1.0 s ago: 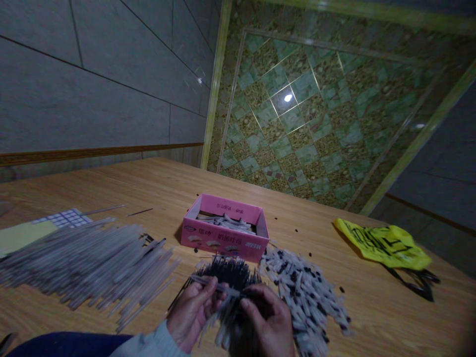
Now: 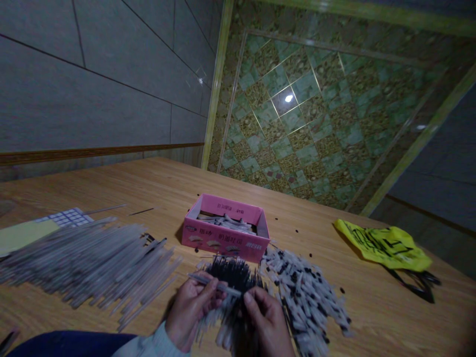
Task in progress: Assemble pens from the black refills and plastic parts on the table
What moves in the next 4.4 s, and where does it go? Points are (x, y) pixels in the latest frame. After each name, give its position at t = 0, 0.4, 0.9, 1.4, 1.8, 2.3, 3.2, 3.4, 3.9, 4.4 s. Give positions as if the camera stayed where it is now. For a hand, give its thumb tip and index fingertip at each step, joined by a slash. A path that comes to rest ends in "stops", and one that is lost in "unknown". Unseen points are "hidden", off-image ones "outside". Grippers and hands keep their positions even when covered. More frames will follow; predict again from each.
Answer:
translucent pen barrel: (217, 286) (217, 287) (218, 289) (217, 287) (217, 287) (217, 290) (216, 295) (231, 294) (239, 299) (233, 305)
translucent pen cap: hidden hidden hidden hidden hidden hidden hidden (271, 279) (258, 286) (247, 300)
left hand: (221, 280)/(213, 283) (222, 279)/(213, 283) (224, 283)/(214, 285) (221, 280)/(213, 282) (222, 281)/(212, 282) (221, 282)/(212, 284) (220, 278)/(226, 284) (232, 294)/(239, 293) (235, 304)/(241, 299) (234, 307)/(237, 310)
right hand: (246, 294)/(246, 313) (243, 302)/(244, 309) (249, 290)/(246, 323) (240, 302)/(241, 305) (239, 303)/(241, 304) (239, 302)/(243, 314) (275, 287)/(267, 277) (273, 277)/(273, 272) (261, 285)/(260, 281) (254, 291)/(254, 297)

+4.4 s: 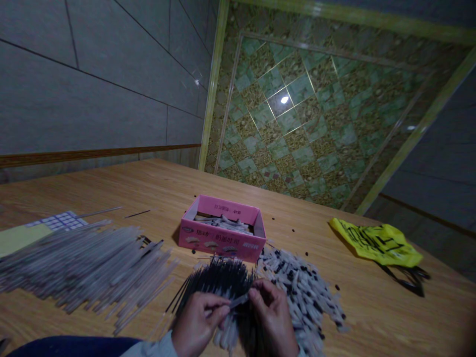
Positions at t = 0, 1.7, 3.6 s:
translucent pen barrel: (230, 304) (246, 233) hidden
translucent pen barrel: hidden (175, 262) (202, 274)
translucent pen cap: (244, 298) (264, 243) hidden
left hand: (231, 306)/(234, 310) (179, 256)/(176, 254) (198, 265)/(199, 261)
right hand: (251, 290)/(251, 296) (270, 246)/(270, 244) outside

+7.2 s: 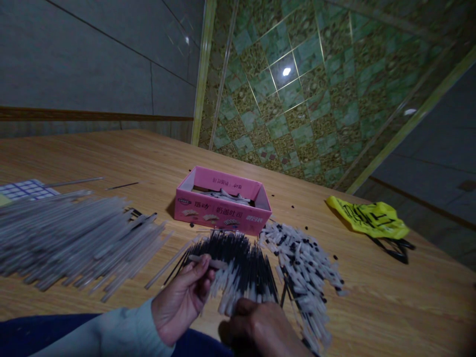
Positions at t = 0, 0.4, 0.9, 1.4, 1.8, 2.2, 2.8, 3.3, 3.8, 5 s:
translucent pen barrel: (208, 262) (207, 262) (208, 262) (206, 262) (211, 265) (211, 267) (212, 270) (213, 275) (212, 272) (212, 271)
left hand: (206, 266)/(206, 259) (208, 267)/(207, 260) (209, 268)/(208, 260) (221, 263)/(209, 262) (224, 265)/(210, 263) (225, 267)/(210, 265) (224, 268)/(211, 270) (228, 274)/(214, 277) (224, 270)/(212, 274) (217, 259)/(223, 263)
right hand: (240, 347)/(234, 349) (237, 345)/(231, 349) (287, 268)/(282, 265) (258, 271)/(247, 278) (246, 286)/(239, 278) (243, 289)/(245, 288) (243, 290)/(242, 292) (251, 284)/(244, 302) (245, 293)/(244, 299) (287, 268)/(280, 269)

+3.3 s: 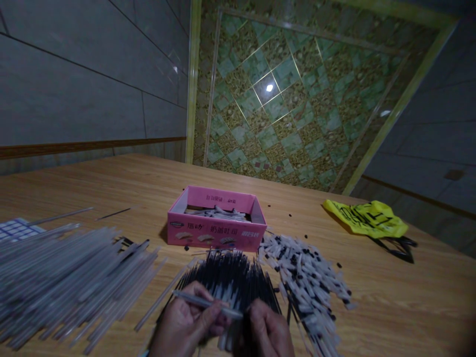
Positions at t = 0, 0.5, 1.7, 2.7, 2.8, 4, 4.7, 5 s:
translucent pen barrel: (208, 304) (208, 301) (206, 301) (231, 310) (232, 309) (227, 319) (259, 236) (241, 206)
translucent pen barrel: hidden hidden hidden hidden hidden hidden (181, 253) (207, 295)
translucent pen cap: hidden hidden hidden (261, 288) (256, 293) (248, 309) (280, 247) (259, 212)
left hand: (224, 302)/(210, 307) (220, 297)/(208, 304) (210, 287)/(218, 290) (227, 317)/(235, 305) (228, 319)/(235, 311) (220, 322)/(232, 313) (174, 272)/(184, 264) (205, 299)/(215, 296)
right hand: (249, 310)/(245, 333) (244, 321)/(245, 329) (288, 285)/(282, 286) (266, 286)/(263, 284) (262, 291)/(261, 286) (255, 302)/(255, 308) (280, 249)/(282, 245) (263, 210)/(264, 213)

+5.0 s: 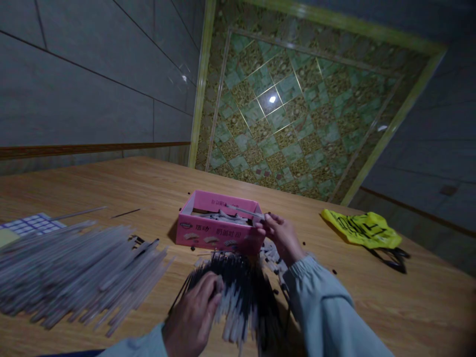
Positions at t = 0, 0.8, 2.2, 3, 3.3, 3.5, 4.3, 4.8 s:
translucent pen barrel: (216, 289) hidden (205, 278) (203, 267) (206, 269) (206, 270) (210, 278) (214, 287)
right hand: (266, 215)/(266, 218) (294, 323)/(285, 329) (265, 296)/(264, 287) (280, 337)/(274, 336) (276, 342)/(271, 332) (274, 338)/(270, 332) (257, 287)/(258, 285) (251, 293)/(248, 286)

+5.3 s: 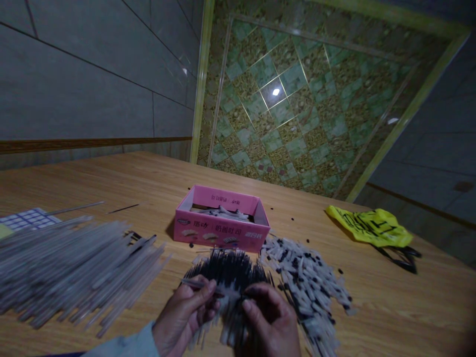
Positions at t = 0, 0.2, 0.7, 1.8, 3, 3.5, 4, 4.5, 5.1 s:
translucent pen barrel: (210, 289) (210, 289) (212, 291) (211, 291) (206, 288) (208, 291) (228, 291) (232, 295) (231, 299)
translucent pen cap: hidden hidden hidden hidden hidden hidden (263, 274) (259, 285) (255, 290)
left hand: (218, 284)/(207, 287) (219, 285)/(208, 288) (222, 288)/(209, 292) (223, 287)/(210, 293) (211, 277)/(217, 277) (214, 280)/(222, 281) (226, 295)/(235, 296) (227, 298)/(235, 297) (227, 302)/(235, 302)
right hand: (246, 301)/(249, 297) (246, 302)/(247, 299) (247, 300)/(248, 301) (245, 304)/(246, 320) (250, 293)/(251, 315) (294, 287)/(288, 280) (266, 280)/(265, 262) (264, 285)/(258, 277) (262, 289)/(256, 282)

